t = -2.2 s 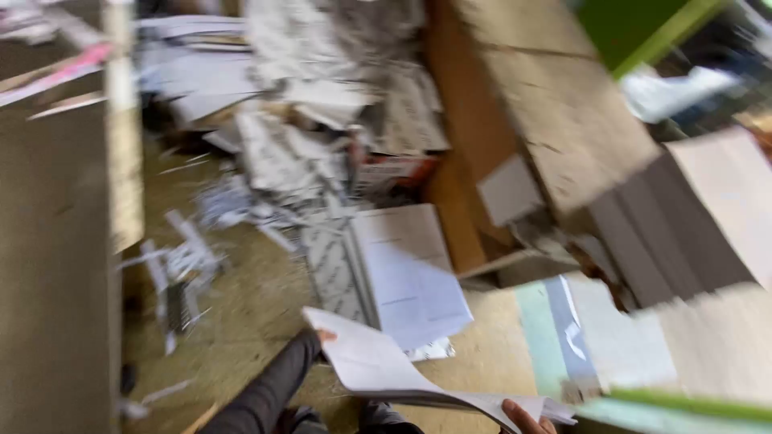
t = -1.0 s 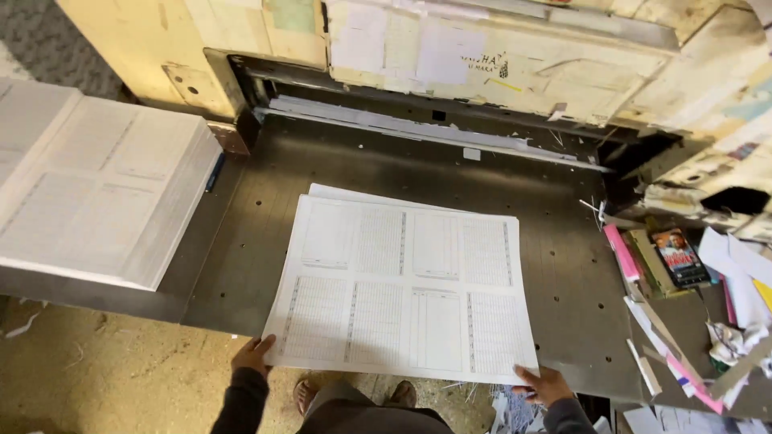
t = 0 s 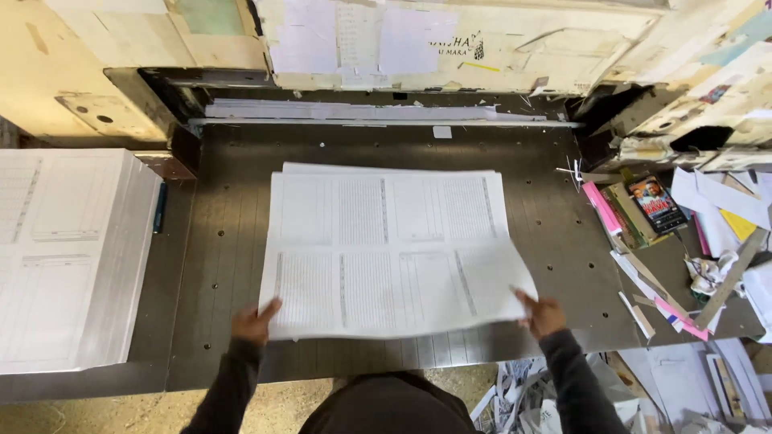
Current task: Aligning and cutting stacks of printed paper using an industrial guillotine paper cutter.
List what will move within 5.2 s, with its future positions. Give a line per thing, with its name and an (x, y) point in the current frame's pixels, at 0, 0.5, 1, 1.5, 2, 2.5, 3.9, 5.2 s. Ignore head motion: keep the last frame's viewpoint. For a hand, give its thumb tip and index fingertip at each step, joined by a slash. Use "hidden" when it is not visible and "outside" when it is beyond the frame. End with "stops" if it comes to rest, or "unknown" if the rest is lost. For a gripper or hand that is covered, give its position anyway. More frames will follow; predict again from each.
stack of white printed form sheets: (392, 251) (391, 296) (398, 302) (399, 276) (455, 229) (431, 276) (443, 276) (392, 252)
left hand: (281, 303)/(276, 318) (283, 301)/(264, 314) (297, 284)/(274, 285) (297, 273)/(273, 273) (229, 329)/(190, 312) (255, 289)/(219, 276) (267, 278)/(236, 284) (301, 211)/(272, 204)
right hand: (517, 305)/(516, 291) (502, 293)/(513, 302) (498, 263)/(505, 264) (497, 259)/(523, 253) (665, 275)/(702, 255) (584, 250)/(613, 283) (603, 265)/(635, 276) (471, 226)/(490, 222)

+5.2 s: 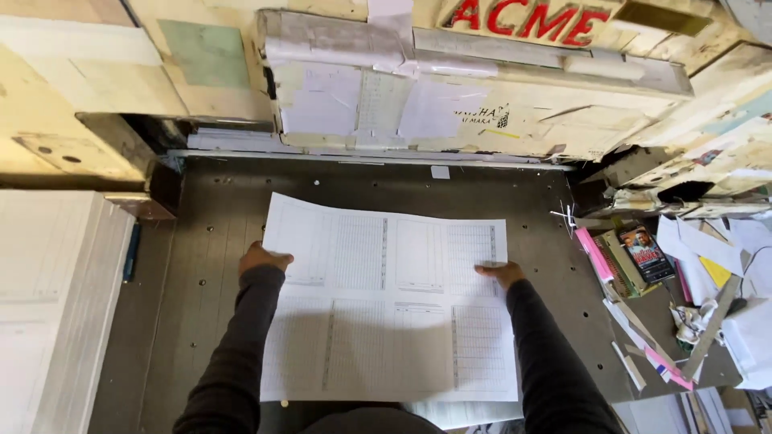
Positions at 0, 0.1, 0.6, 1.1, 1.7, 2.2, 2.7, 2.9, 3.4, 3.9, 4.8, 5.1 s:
stack of white printed form sheets: (388, 299) (393, 298) (388, 316) (376, 338) (388, 350) (394, 361) (508, 401) (568, 423) (515, 376) (519, 351) (512, 291) (500, 271)
left hand: (292, 256)/(259, 246) (295, 261)/(267, 244) (441, 418)/(436, 425) outside (357, 418)/(337, 424) (323, 401)/(300, 404) outside outside outside (402, 433)/(343, 412) (408, 385)/(368, 363) (400, 369)/(387, 371)
right hand: (470, 271)/(487, 265) (470, 271)/(485, 264) (476, 297)/(485, 286) (510, 329)/(500, 330) (455, 328)/(453, 312) (406, 293)/(413, 261) (642, 324)/(638, 295) (698, 324)/(697, 292) (606, 282)/(638, 214) (643, 295)/(668, 236) (620, 294)/(639, 260) (580, 288)/(614, 284)

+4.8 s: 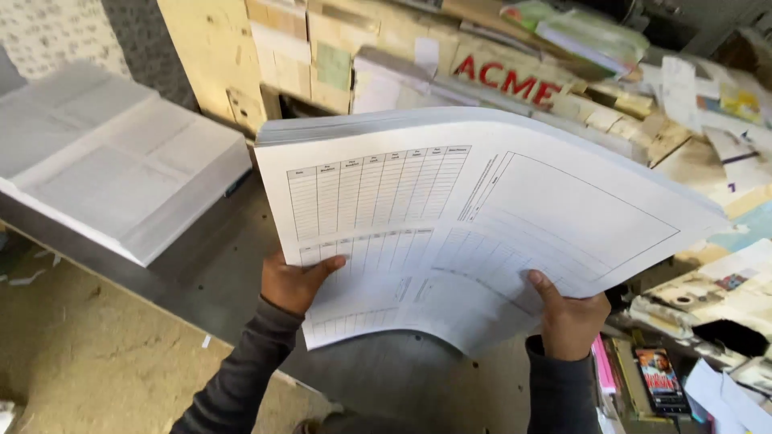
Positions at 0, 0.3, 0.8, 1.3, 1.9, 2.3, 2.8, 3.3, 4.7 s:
stack of white printed form sheets: (440, 235) (443, 230) (378, 265) (376, 292) (374, 296) (376, 311) (372, 304) (389, 266) (401, 287)
left hand: (343, 268)/(326, 243) (346, 268)/(337, 271) (345, 348)/(333, 331) (343, 352)/(332, 341) (236, 285)/(250, 306) (300, 256)/(285, 250) (318, 225)/(299, 220) (264, 204)/(252, 186) (282, 221)/(265, 205)
right hand: (528, 276)/(556, 262) (507, 277)/(537, 284) (387, 216)/(393, 193) (498, 343)/(498, 365) (475, 347)/(475, 362) (476, 288)/(485, 299) (468, 266)/(490, 277) (545, 303)/(568, 301) (578, 333)/(573, 326)

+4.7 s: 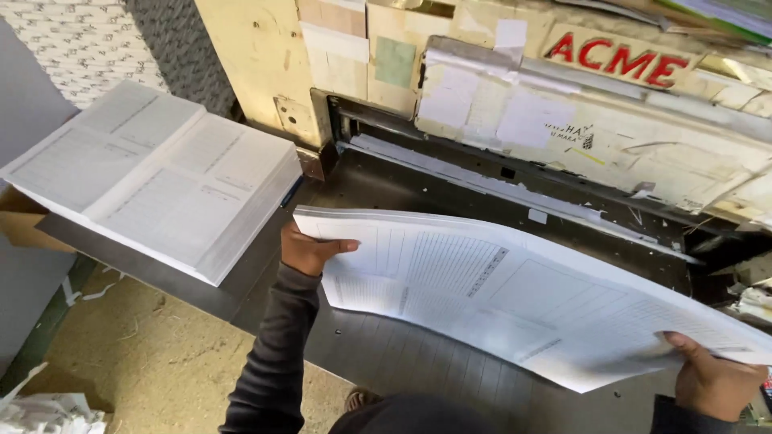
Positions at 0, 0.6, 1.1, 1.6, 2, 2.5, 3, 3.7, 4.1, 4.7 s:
stack of white printed form sheets: (482, 295) (467, 268) (441, 280) (438, 279) (438, 269) (442, 271) (443, 274) (433, 289) (419, 337) (407, 380)
left hand: (357, 239)/(337, 223) (358, 224)/(342, 215) (365, 245)/(340, 240) (363, 243)/(344, 227) (357, 247)/(342, 228) (358, 243)/(343, 228) (356, 244)/(343, 226) (333, 262)/(334, 239) (321, 365)/(303, 353) (320, 418)/(325, 403)
right hand: (684, 330)/(678, 323) (616, 292)/(619, 287) (526, 277)/(543, 286) (543, 255)/(572, 265) (340, 246)/(360, 218) (542, 243)/(573, 235) (411, 279)/(436, 253) outside outside/(409, 429) outside

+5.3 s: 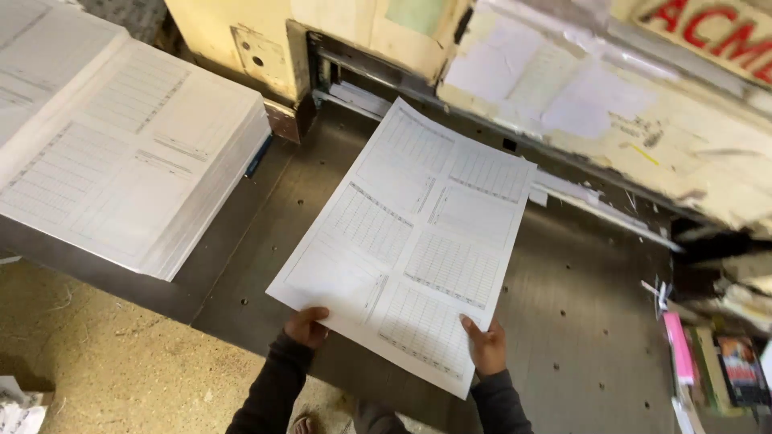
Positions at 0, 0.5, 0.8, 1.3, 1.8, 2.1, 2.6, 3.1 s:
stack of white printed form sheets: (416, 231) (377, 169) (385, 154) stops
left hand: (327, 314)/(325, 301) (365, 226)/(355, 236) (381, 200)/(366, 209) (373, 207)/(364, 208) (297, 193)/(281, 175) (293, 191)/(278, 171) (296, 189)/(278, 169) (317, 239)/(291, 200)
right hand: (463, 319)/(468, 302) (419, 207)/(420, 206) (422, 162)/(437, 186) (414, 237)/(428, 227) (414, 241)/(438, 227) (411, 238)/(439, 223) (417, 238)/(438, 224) (384, 321)/(393, 316)

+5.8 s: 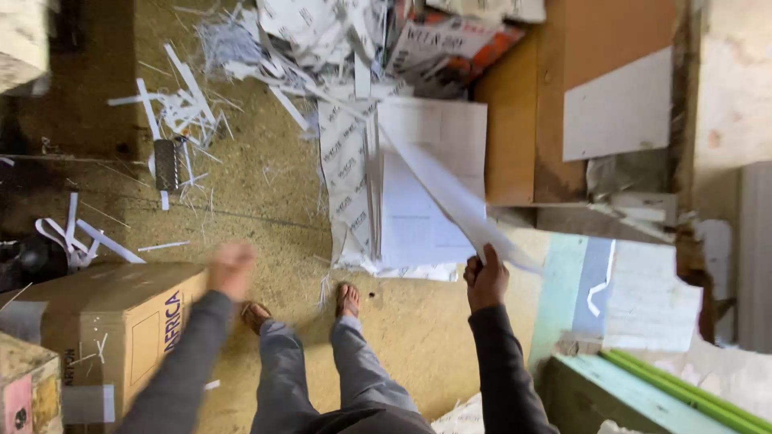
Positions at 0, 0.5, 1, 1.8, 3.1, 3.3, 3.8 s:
stack of white printed form sheets: (444, 195) (376, 333) outside outside outside outside outside
left hand: (251, 247)/(239, 263) (291, 328)/(289, 327) outside (19, 222)/(33, 248) outside outside outside

